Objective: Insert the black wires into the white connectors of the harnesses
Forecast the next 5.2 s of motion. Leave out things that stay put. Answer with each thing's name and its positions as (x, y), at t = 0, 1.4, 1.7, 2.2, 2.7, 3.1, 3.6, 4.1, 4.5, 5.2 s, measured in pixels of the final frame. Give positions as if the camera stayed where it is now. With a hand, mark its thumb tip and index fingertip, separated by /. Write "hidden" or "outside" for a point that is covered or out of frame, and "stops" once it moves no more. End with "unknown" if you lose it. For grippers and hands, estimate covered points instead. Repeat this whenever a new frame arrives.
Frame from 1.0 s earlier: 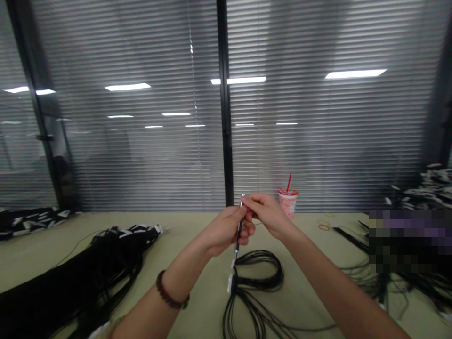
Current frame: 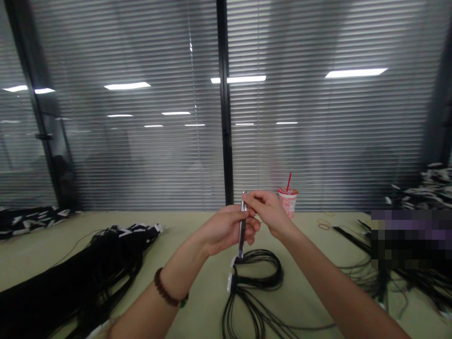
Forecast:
slim metal utility knife: (242, 226) (258, 297) (256, 300) (257, 287) (262, 285) (259, 302) (256, 297) (252, 305) (262, 279) (265, 212)
black wire harness with white connectors: (249, 282) (245, 338) (238, 334) (235, 323) (217, 323) (204, 331) (202, 330) outside (213, 328) (224, 250)
left hand: (254, 213)/(255, 217) outside/(236, 322) outside outside unknown
right hand: (243, 194)/(247, 207) (241, 284)/(235, 290) (235, 293)/(231, 296) (242, 300)/(244, 294) (236, 297)/(247, 291) (228, 319)/(242, 309) (228, 314)/(242, 306) (227, 325)/(239, 314) (236, 288)/(249, 285) (234, 218)/(249, 213)

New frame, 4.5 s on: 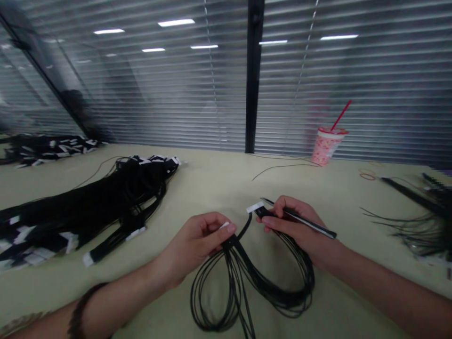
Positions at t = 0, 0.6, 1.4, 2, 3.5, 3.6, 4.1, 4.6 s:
slim metal utility knife: (299, 218) (355, 119) (367, 123) (356, 137) (319, 161) (313, 180) (372, 177) (372, 166)
black wire harness with white connectors: (249, 268) (266, 181) (271, 183) (275, 197) (239, 158) stops
left hand: (237, 227)/(233, 240) (284, 109)/(270, 136) (295, 99)/(280, 140) (304, 121)/(283, 156) (243, 85)/(235, 116) (242, 83)/(235, 116) (242, 91)/(235, 120) (242, 92)/(236, 119)
right hand: (265, 221)/(279, 221) (285, 130)/(311, 126) (299, 123)/(320, 126) (304, 146)/(324, 136) (281, 209)/(304, 171) (273, 210)/(297, 185) (304, 178)/(345, 179) (309, 152)/(349, 163)

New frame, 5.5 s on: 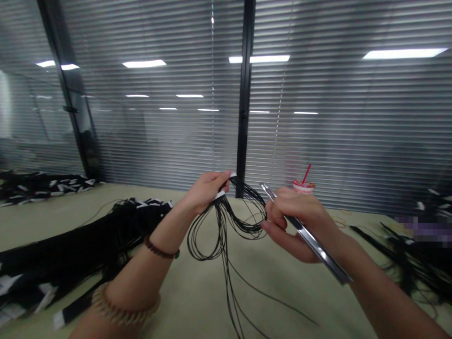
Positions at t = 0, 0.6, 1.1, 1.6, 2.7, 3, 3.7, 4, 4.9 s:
slim metal utility knife: (304, 233) (300, 207) (261, 233) (272, 286) (271, 276) (272, 276) (284, 309) (292, 330) (297, 333)
black wire harness with white connectors: (228, 216) (228, 229) (238, 281) (241, 310) outside outside outside outside outside
left hand: (233, 172)/(228, 187) (239, 178)/(233, 194) (246, 229)/(243, 248) (229, 284)/(229, 281) (231, 324)/(241, 338) outside outside outside outside
right hand: (271, 228)/(291, 233) (266, 204)/(283, 206) (242, 240)/(253, 232) (255, 277)/(254, 281) (260, 276)/(249, 276) (252, 287)/(254, 292) unknown

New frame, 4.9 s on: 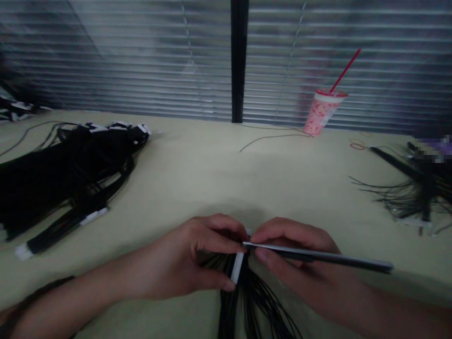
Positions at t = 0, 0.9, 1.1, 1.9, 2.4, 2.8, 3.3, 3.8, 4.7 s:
slim metal utility knife: (316, 257) (317, 276) (316, 273) (309, 270) (313, 272) (317, 297) (321, 284) (287, 277) (287, 287)
left hand: (237, 291)/(261, 273) (238, 291)/(261, 272) (237, 291)/(256, 277) (239, 290)/(256, 275) (240, 289)/(256, 273) (239, 292)/(257, 273) (240, 295)/(256, 275) (238, 280)/(257, 262) (240, 283)/(262, 263)
right hand: (264, 254)/(257, 249) (260, 271)/(245, 268) (258, 266)/(242, 263) (252, 266)/(242, 273) (253, 267)/(243, 271) (255, 273)/(244, 274) (256, 270)/(250, 267) (259, 264)/(262, 266) (260, 277)/(264, 290)

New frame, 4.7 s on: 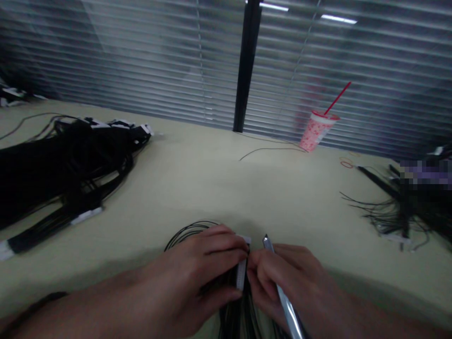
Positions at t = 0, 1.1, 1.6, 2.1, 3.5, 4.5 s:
slim metal utility knife: (284, 297) (288, 295) (287, 297) (289, 297) (314, 255) (325, 301)
black wire harness with white connectors: (240, 303) (241, 295) (244, 295) (245, 295) (241, 300) (240, 306)
left hand: (240, 292)/(261, 272) (245, 295)/(259, 279) (241, 302)/(255, 272) (248, 316)/(261, 278) (240, 284)/(246, 275) (241, 287)/(248, 281)
right hand: (257, 286)/(263, 300) (263, 289)/(265, 291) (263, 288)/(274, 297) (261, 288)/(277, 300) (254, 261)/(259, 262) (263, 280)/(257, 277)

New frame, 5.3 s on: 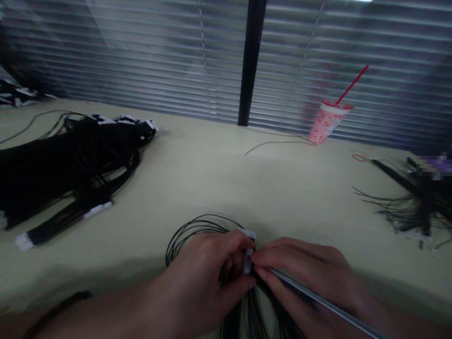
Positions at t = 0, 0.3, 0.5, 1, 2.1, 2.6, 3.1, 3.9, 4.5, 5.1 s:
slim metal utility knife: (319, 300) (332, 273) (325, 264) (304, 245) (322, 200) (296, 276) (286, 281) (288, 276) (286, 278) (293, 280)
black wire harness with white connectors: (247, 299) (249, 299) (249, 299) (249, 299) (248, 293) (249, 290) (246, 291) (248, 290) (248, 286) (250, 292)
left hand: (248, 279)/(253, 271) (247, 277)/(246, 271) (246, 276)/(244, 272) (247, 275)/(246, 271) (246, 272)/(248, 260) (245, 269)/(248, 256) (242, 269)/(241, 267) (243, 272)/(249, 262) (242, 267)/(251, 241) (242, 276)/(252, 262)
right hand: (269, 277)/(252, 266) (262, 265)/(250, 270) (260, 262)/(245, 269) (252, 262)/(245, 263) (278, 228)/(269, 229) (268, 260)/(275, 260) (264, 271)/(271, 281) (262, 265)/(271, 274) (263, 266)/(269, 272) (265, 274)/(270, 284)

